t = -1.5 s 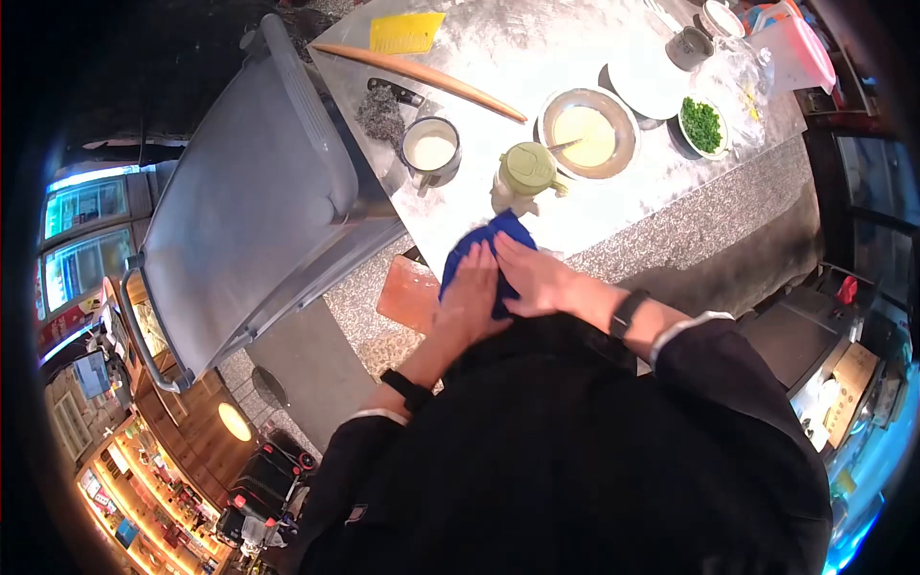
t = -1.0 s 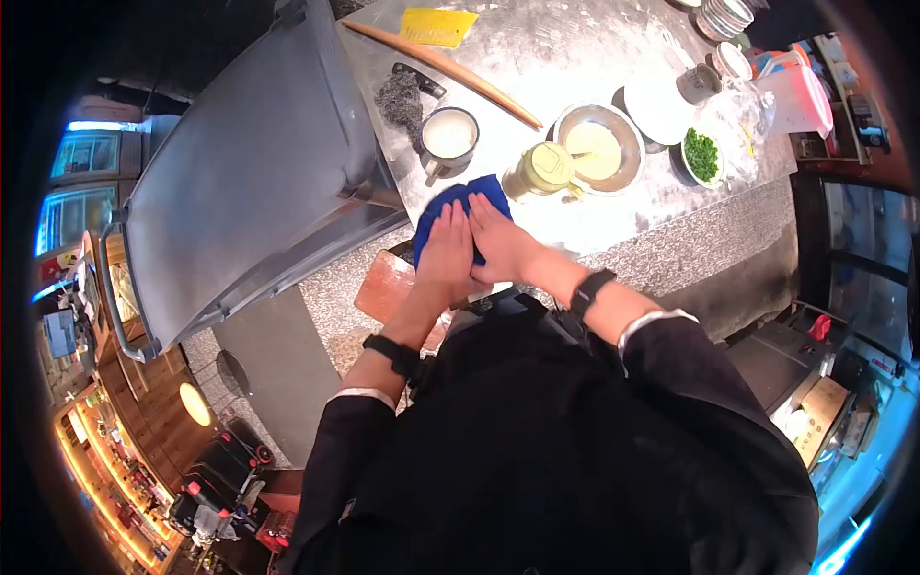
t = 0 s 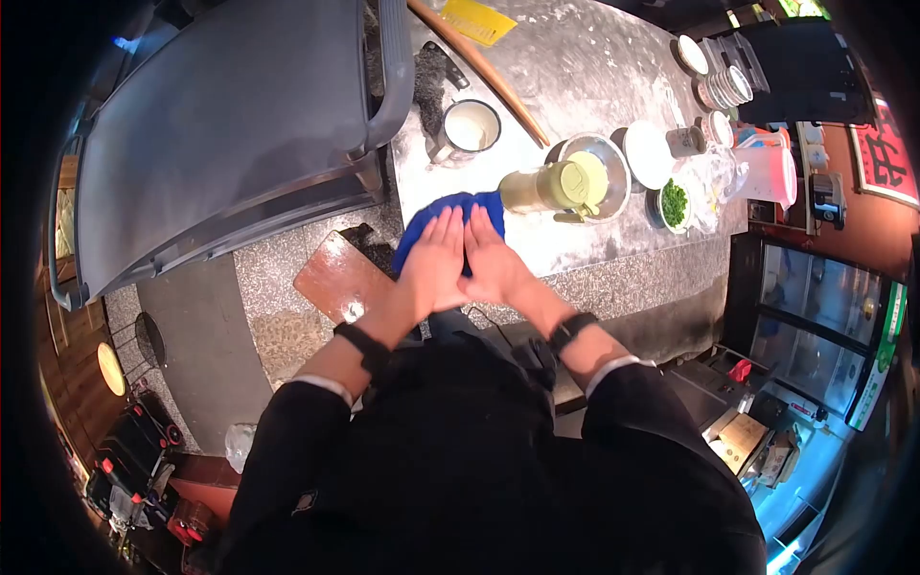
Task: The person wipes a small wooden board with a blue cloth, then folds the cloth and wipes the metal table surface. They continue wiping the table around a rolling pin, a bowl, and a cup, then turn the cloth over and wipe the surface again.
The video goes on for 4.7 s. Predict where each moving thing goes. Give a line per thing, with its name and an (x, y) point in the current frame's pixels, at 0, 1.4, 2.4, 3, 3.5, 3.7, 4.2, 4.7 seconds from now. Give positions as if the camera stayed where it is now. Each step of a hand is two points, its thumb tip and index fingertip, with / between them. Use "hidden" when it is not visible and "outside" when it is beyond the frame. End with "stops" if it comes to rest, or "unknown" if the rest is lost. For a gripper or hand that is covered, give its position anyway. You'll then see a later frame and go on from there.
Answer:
left hand: (470, 282)/(458, 222) (468, 262)/(463, 213) (477, 284)/(472, 228) (467, 287)/(466, 233) (464, 286)/(463, 229) (464, 275)/(466, 219) (474, 292)/(465, 237) (471, 275)/(467, 221)
right hand: (464, 281)/(471, 226) (466, 260)/(474, 212) (466, 277)/(485, 226) (458, 279)/(476, 230) (460, 275)/(476, 225) (463, 265)/(478, 217) (465, 286)/(477, 235) (467, 269)/(478, 220)

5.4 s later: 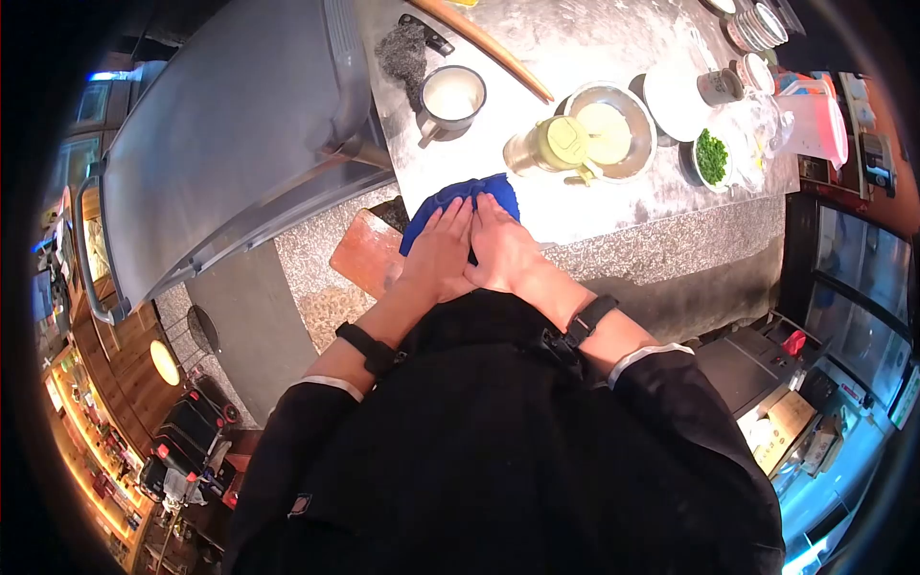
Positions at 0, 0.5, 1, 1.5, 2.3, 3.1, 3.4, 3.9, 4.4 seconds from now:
blue cloth: (461, 217) (469, 214) (465, 231) (463, 215) (472, 198) (469, 213) (464, 207) (472, 216) (463, 225)
left hand: (476, 264)/(472, 209) (482, 257)/(490, 205) (479, 265)/(481, 212) (475, 252)/(476, 204) (485, 235)/(487, 189) (479, 252)/(477, 199) (480, 250)/(474, 200) (488, 263)/(478, 206) (478, 271)/(478, 212)
right hand: (470, 259)/(482, 203) (480, 257)/(498, 207) (474, 268)/(489, 213) (468, 250)/(484, 201) (476, 238)/(497, 191) (470, 251)/(482, 203) (468, 246)/(480, 197) (477, 257)/(483, 203) (466, 266)/(489, 218)

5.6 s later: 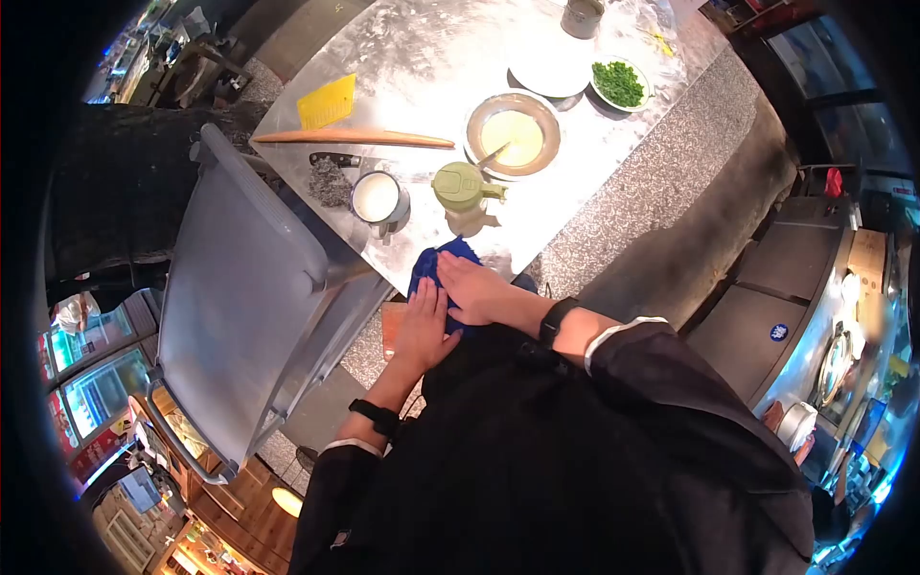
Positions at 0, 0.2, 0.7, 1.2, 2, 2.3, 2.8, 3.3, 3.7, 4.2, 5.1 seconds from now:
blue cloth: (444, 282) (477, 265) (465, 288) (465, 262) (414, 305) (420, 299) (431, 290) (420, 323) (406, 358) (409, 350) (479, 271)
left hand: (460, 333)/(444, 286) (487, 311)/(477, 264) (478, 324)/(459, 287) (490, 311)/(477, 276) (447, 340)/(425, 320) unknown
right hand: (457, 310)/(444, 266) (486, 292)/(483, 246) (483, 317)/(452, 282) (491, 306)/(468, 266) (448, 353)/(417, 318) unknown

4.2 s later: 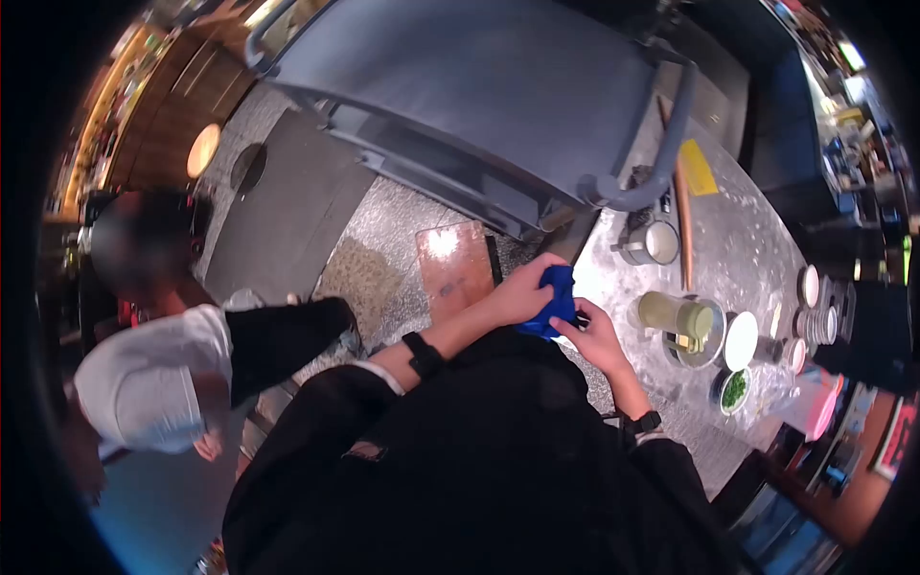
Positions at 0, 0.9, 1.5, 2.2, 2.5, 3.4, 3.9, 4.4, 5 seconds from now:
blue cloth: (552, 302) (608, 338) (603, 318) (616, 328) (602, 330) (585, 295) (601, 333) (604, 349) (595, 340)
left hand: (549, 289)/(564, 265) (575, 344)/(609, 342) (556, 329)/(580, 315) (572, 348)/(586, 341) (549, 357)/(566, 347) (541, 336)/(559, 324) (547, 345)/(573, 340) (555, 356)/(576, 357) (551, 343)/(568, 345)
right hand: (554, 321)/(562, 300) (579, 333)/(605, 324) (580, 314)/(606, 304) (599, 321)/(616, 309) (576, 327)/(593, 310) (560, 305)/(565, 285) (590, 335)/(590, 317) (591, 351)/(588, 335) (578, 348)/(570, 344)

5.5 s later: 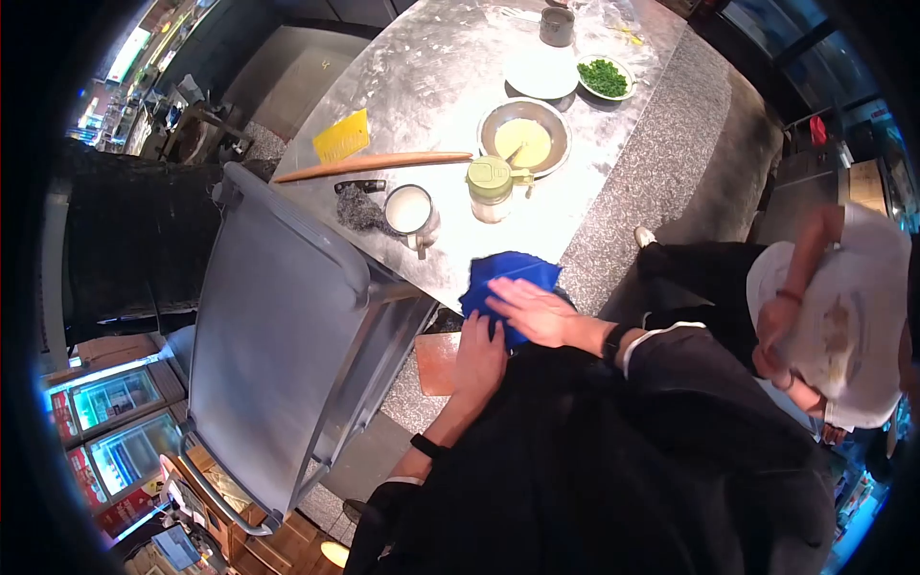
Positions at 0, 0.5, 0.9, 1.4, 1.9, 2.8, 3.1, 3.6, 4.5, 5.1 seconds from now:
blue cloth: (509, 295) (486, 265) (529, 265) (508, 265) (461, 267) (501, 257) (467, 267) (482, 258) (494, 298) (491, 288)
left hand: (501, 348)/(496, 321) (498, 315)/(478, 289) (526, 331)/(525, 300) (520, 315)/(512, 289) (470, 305)/(447, 291) (515, 294)/(487, 276) (479, 305)/(450, 285) (496, 300)/(469, 278) (499, 351)/(494, 329) (505, 340)/(492, 321)
right hand: (513, 322)/(494, 298) (486, 284)/(467, 256) (543, 287)/(512, 278) (521, 279)/(492, 273) (485, 276)/(448, 268) (528, 273)/(487, 261) (492, 286)/(452, 273) (496, 279)/(462, 262) (510, 321)/(479, 311) (509, 310)/(477, 299)

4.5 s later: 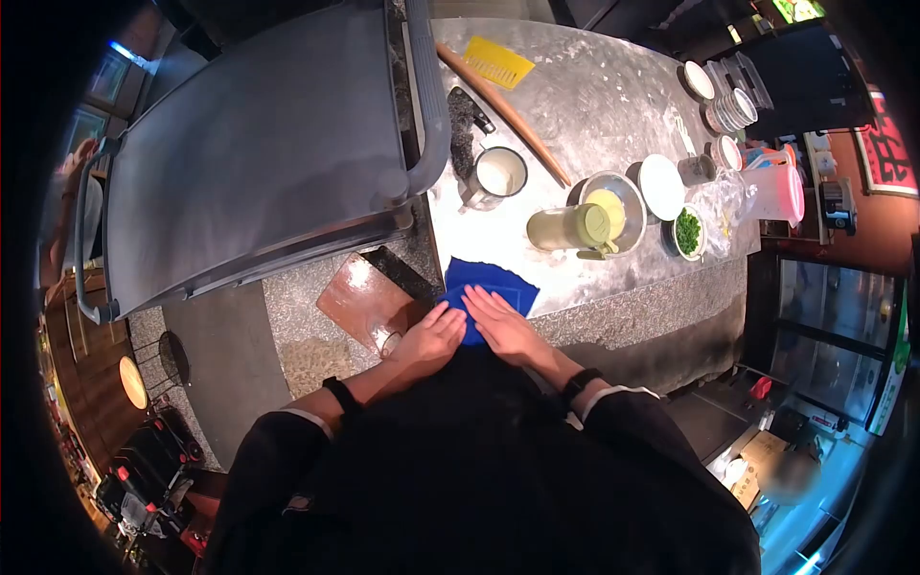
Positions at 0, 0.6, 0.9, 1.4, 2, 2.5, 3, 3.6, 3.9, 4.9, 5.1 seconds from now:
blue cloth: (486, 298) (487, 287) (524, 283) (534, 303) (519, 307) (508, 308) (487, 291) (474, 288) (519, 281) (511, 278) (497, 280)
left hand: (450, 340)/(462, 319) (459, 335)/(462, 311) (496, 321)/(498, 297) (503, 346)/(511, 319) (487, 353)/(497, 326) (476, 359)/(483, 337) (475, 349)/(476, 317) (467, 347)/(463, 312) (491, 330)/(494, 300) (494, 318)/(494, 298) outside
right hand: (482, 326)/(467, 297) (488, 317)/(474, 287) (515, 311)/(510, 278) (528, 332)/(522, 300) (524, 325)/(506, 303) (514, 332)/(495, 309) (490, 325)/(471, 297) (473, 310)/(455, 284) (515, 301)/(510, 268) (493, 307)/(491, 259) (492, 309)/(490, 264)

